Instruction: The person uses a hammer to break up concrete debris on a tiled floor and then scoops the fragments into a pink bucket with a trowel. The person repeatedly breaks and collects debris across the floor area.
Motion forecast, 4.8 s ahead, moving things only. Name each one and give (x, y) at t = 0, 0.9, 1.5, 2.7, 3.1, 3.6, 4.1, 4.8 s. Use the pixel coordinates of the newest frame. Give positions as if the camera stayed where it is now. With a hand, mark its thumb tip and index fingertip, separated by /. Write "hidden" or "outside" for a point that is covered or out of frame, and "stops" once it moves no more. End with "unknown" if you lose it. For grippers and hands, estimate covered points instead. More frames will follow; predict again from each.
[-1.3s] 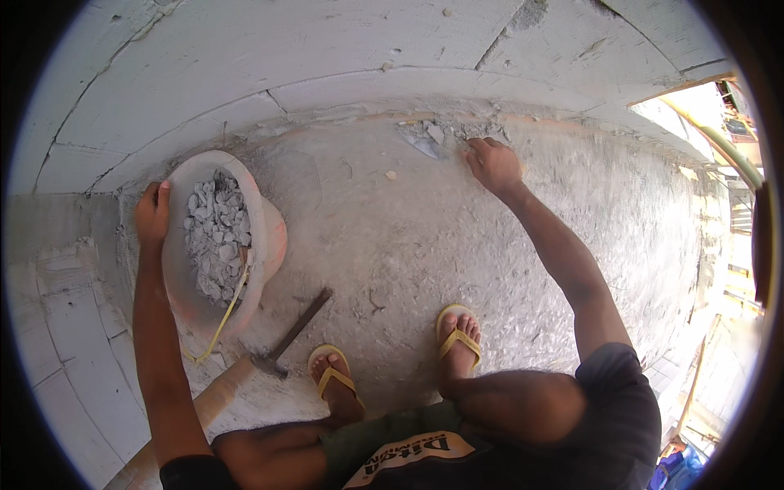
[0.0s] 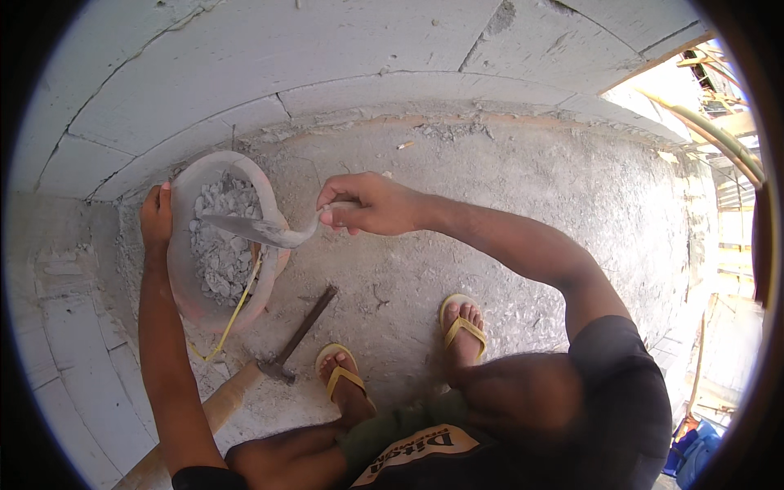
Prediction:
pink bucket with yellow handle: (228, 241) (211, 251) (222, 241) (216, 247) (214, 252) (229, 242) (245, 227) (214, 248)
metal trowel with wooden handle: (274, 232) (443, 144) (427, 137) (475, 156) (487, 142) (454, 149) (263, 215) (418, 197)
left hand: (166, 182)/(167, 194) (158, 191)/(159, 197) (163, 184)/(164, 190) (159, 189)/(160, 196) (158, 193)/(159, 198) (169, 182)/(166, 189) (163, 176)/(168, 186) (227, 349)/(205, 333)
right hand: (324, 220)/(326, 215) (470, 148)/(471, 138) (460, 141)/(464, 125) (501, 161)/(504, 154) (508, 147)/(511, 140) (487, 150)/(489, 137) (298, 198)/(304, 203) (449, 202)/(452, 189)

